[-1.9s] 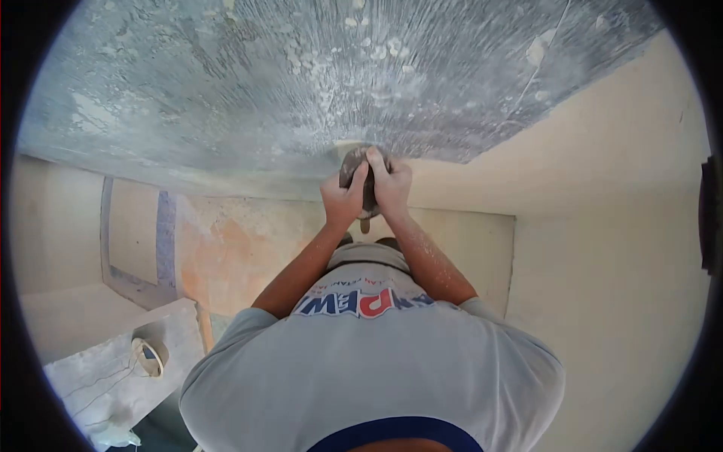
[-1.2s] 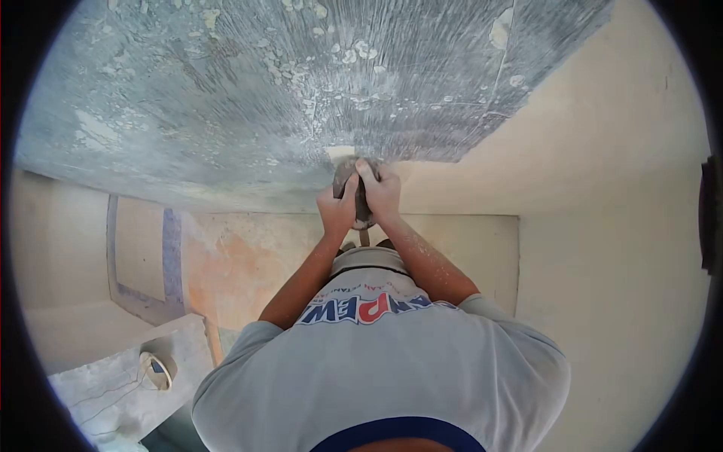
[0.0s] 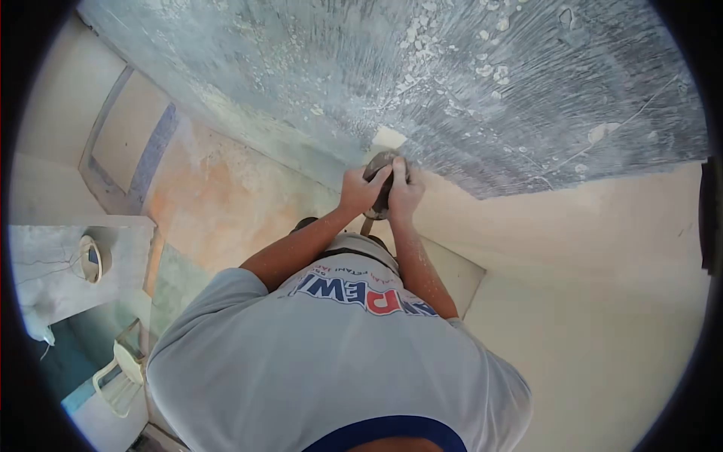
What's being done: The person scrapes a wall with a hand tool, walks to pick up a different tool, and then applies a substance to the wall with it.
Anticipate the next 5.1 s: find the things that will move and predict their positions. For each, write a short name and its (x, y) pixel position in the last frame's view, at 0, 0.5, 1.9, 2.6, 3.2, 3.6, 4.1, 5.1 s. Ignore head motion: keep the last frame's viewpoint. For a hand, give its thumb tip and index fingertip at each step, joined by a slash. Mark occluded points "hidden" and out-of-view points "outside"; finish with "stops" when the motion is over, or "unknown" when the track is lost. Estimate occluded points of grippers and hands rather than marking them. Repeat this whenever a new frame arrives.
dark handheld scraper tool: (383, 183) (385, 178) (376, 175) (375, 166) (378, 159) (375, 162) (380, 156) (371, 172)
left hand: (388, 168)/(380, 174) (388, 167)/(384, 169) (379, 167)/(379, 170) (381, 160)/(376, 163) (385, 153)/(380, 157) (381, 155)/(374, 159) (382, 156)/(376, 159) (378, 161)/(373, 162)
right hand: (401, 158)/(394, 166) (400, 158)/(396, 164) (390, 167)/(384, 170) (393, 156)/(382, 162) (395, 151)/(386, 158) (393, 153)/(380, 162) (402, 149)/(388, 162) (390, 156)/(378, 164)

